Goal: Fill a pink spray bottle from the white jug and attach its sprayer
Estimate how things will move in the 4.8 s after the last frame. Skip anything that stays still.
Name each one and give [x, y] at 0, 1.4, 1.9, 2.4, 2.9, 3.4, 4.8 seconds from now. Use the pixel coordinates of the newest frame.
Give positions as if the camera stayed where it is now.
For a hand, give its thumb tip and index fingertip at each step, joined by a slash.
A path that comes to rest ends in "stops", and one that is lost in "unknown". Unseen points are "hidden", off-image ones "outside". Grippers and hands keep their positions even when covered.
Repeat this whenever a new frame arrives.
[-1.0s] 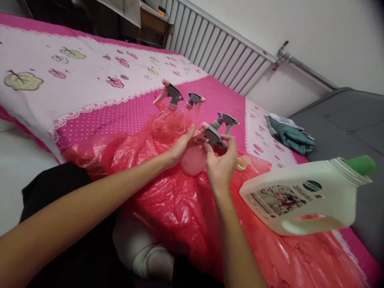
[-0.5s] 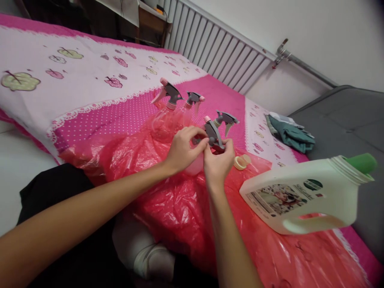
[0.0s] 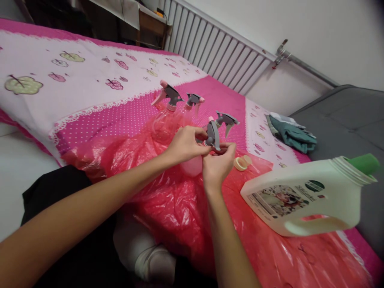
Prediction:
gray and pink trigger sprayer head: [213, 134] [215, 139] [214, 137] [219, 143] [219, 144] [216, 145] [213, 144]
left hand: [207, 148]/[211, 144] [209, 155]/[212, 141] [212, 154]/[213, 144] [212, 154]/[219, 146] [209, 153]/[215, 149] [205, 160]/[212, 144] [205, 161]/[204, 145]
right hand: [203, 143]/[218, 147] [209, 144]/[207, 138] [203, 140]/[209, 141] [224, 131]/[215, 137] [214, 146]/[206, 138] [211, 145]/[208, 138] [204, 147]/[206, 134]

